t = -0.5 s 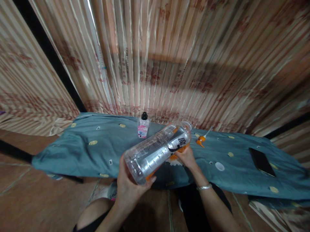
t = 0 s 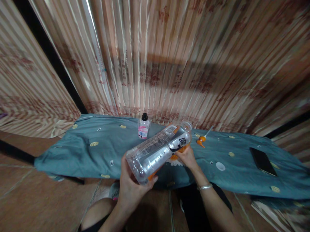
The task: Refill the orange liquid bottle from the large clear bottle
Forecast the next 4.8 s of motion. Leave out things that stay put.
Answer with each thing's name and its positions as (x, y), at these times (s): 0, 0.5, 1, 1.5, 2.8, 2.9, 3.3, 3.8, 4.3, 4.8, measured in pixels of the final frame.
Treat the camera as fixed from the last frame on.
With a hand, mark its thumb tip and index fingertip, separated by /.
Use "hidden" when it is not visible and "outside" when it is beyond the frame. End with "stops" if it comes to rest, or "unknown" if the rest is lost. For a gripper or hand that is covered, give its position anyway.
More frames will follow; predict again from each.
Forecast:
left hand: (153, 172)/(133, 152) (155, 172)/(134, 154) (155, 172)/(135, 153) (152, 170)/(134, 153) stops

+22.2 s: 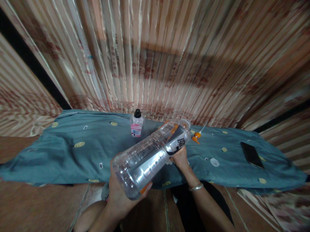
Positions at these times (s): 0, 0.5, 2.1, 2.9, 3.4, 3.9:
left hand: (144, 177)/(127, 158) (145, 178)/(124, 155) (146, 178)/(130, 163) (148, 178)/(129, 161) stops

